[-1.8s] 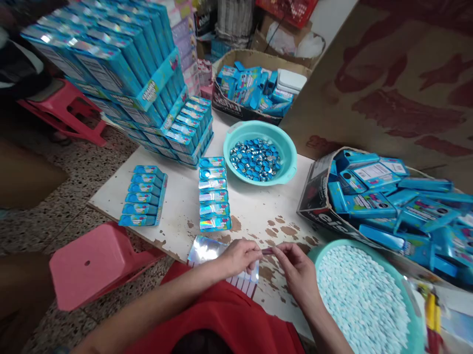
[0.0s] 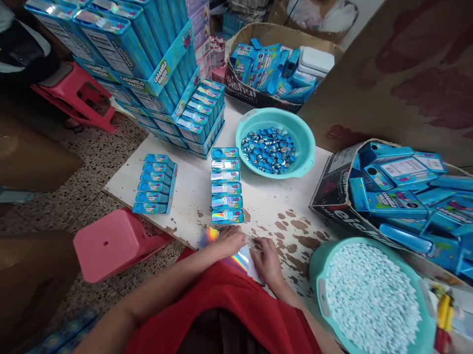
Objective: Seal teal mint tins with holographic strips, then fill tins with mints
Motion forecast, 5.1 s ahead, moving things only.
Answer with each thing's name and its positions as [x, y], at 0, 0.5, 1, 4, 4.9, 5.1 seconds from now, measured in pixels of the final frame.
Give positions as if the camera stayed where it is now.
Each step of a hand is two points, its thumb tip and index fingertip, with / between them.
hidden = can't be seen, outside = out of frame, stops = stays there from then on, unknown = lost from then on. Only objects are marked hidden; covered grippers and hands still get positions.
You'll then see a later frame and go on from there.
row of six teal mint tins: [226, 186] [226, 186] [226, 186] [192, 86] [194, 82] [194, 82]
left hand: [245, 242]/[242, 243] [244, 235]/[243, 237] [269, 248]/[268, 257] [193, 125]/[188, 121] [237, 240]/[238, 240] [237, 235]/[238, 239]
right hand: [253, 247]/[252, 241] [251, 255]/[246, 252] [276, 246]/[281, 251] [199, 75]/[212, 79] [247, 249]/[247, 239] [245, 249]/[244, 235]

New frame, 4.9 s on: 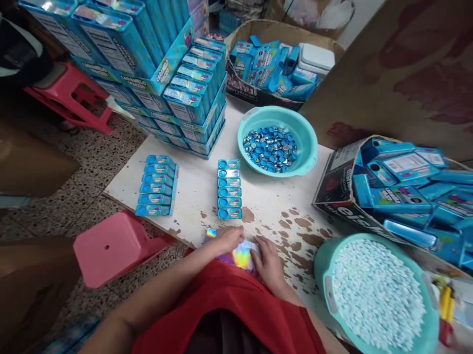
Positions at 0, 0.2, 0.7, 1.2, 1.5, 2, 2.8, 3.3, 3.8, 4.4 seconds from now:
holographic seal strip: hidden hidden [251, 250] [229, 222] [224, 213] [228, 214] stops
holographic seal strip: hidden hidden hidden hidden hidden hidden hidden [248, 240] [225, 202] [228, 203]
left hand: [242, 240]/[242, 239] [242, 234]/[243, 238] [248, 232]/[250, 237] [226, 223]/[227, 224] [216, 212]/[220, 211] [227, 229]/[221, 219] [237, 233]/[238, 235] [248, 242]/[246, 247] [217, 201]/[219, 199] [225, 235]/[224, 233]
right hand: [253, 249]/[252, 238] [251, 248]/[249, 235] [259, 247]/[259, 252] [239, 221]/[241, 224] [232, 212]/[233, 214] [237, 209]/[244, 207] [244, 250]/[239, 240] [253, 235]/[258, 240] [233, 201]/[235, 201] [253, 213]/[254, 213]

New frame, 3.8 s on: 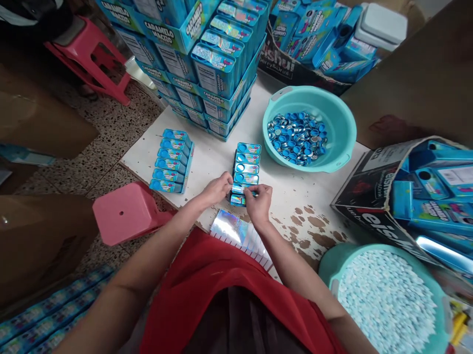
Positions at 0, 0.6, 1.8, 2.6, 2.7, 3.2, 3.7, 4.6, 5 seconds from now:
holographic seal strip: hidden hidden [255, 225] [260, 186] [258, 185] [240, 177] [243, 177] stops
left hand: [231, 186]/[233, 184] [234, 221]/[233, 219] [249, 227]/[248, 233] [254, 182]/[254, 179] [251, 183]/[250, 187] [231, 176]/[231, 182] unknown
right hand: [247, 189]/[250, 189] [267, 204]/[267, 204] [261, 221]/[263, 226] [268, 186]/[272, 190] [264, 185]/[268, 189] [249, 177]/[250, 178] [249, 173]/[259, 175] [244, 229]/[242, 220] [245, 232]/[246, 237]

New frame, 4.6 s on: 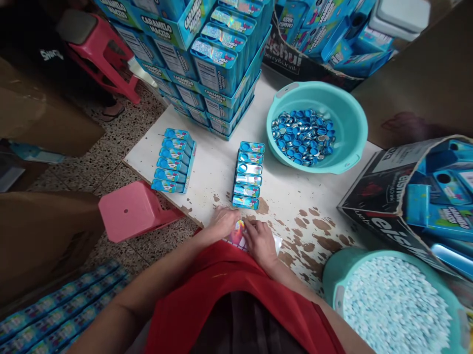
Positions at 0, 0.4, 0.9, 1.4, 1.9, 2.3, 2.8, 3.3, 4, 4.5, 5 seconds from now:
holographic seal strip: hidden [240, 237] [244, 201] [244, 165] stops
holographic seal strip: hidden hidden hidden hidden hidden hidden [237, 237] [243, 203] [246, 159] [243, 155] [217, 152]
right hand: [246, 230]/[244, 221] [247, 234]/[248, 239] [254, 198]/[255, 202] [252, 166]/[258, 165] [258, 205]/[260, 204] [248, 225]/[247, 219] [240, 234]/[241, 238] [248, 199]/[251, 203] [252, 156]/[255, 163] [254, 152]/[254, 158] [254, 155]/[253, 157]

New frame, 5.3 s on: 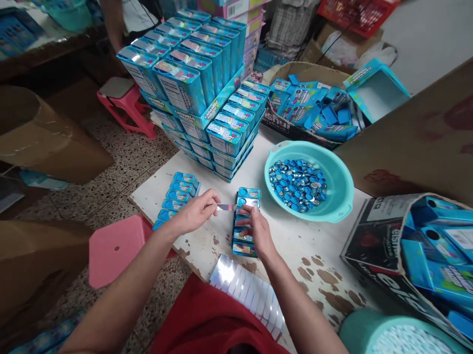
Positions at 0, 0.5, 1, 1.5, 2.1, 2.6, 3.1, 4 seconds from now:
holographic sticker sheet: [247, 293] [247, 293] [247, 293] [247, 293] [247, 293] [241, 286] [238, 290] [233, 311]
holographic seal strip: [225, 206] [227, 213] [232, 213] [243, 202] [246, 203] stops
left hand: [215, 206]/[219, 205] [219, 211]/[224, 212] [224, 212]/[228, 213] [236, 200]/[239, 198] [241, 216]/[239, 208] [227, 265]/[229, 260] [229, 262]/[229, 267] [239, 263]/[240, 258]
right hand: [252, 206]/[242, 206] [233, 210]/[237, 218] [239, 215]/[243, 220] [250, 202]/[252, 208] [252, 198]/[256, 210] [251, 268]/[258, 253] [234, 282]/[233, 269] [245, 263]/[254, 268]

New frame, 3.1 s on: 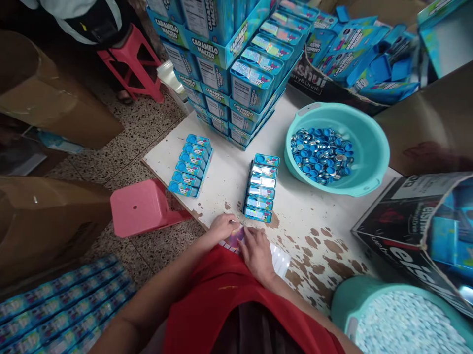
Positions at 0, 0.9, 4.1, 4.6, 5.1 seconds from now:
row of six teal mint tins: [262, 188] [262, 188] outside outside outside
row of six teal mint tins: [190, 165] [190, 165] [190, 165] [189, 167] [214, 178]
left hand: [239, 224]/[238, 228] [252, 223]/[252, 219] outside [171, 143]/[169, 143] [219, 167]/[217, 163]
right hand: [243, 241]/[242, 230] [260, 222]/[268, 227] unknown

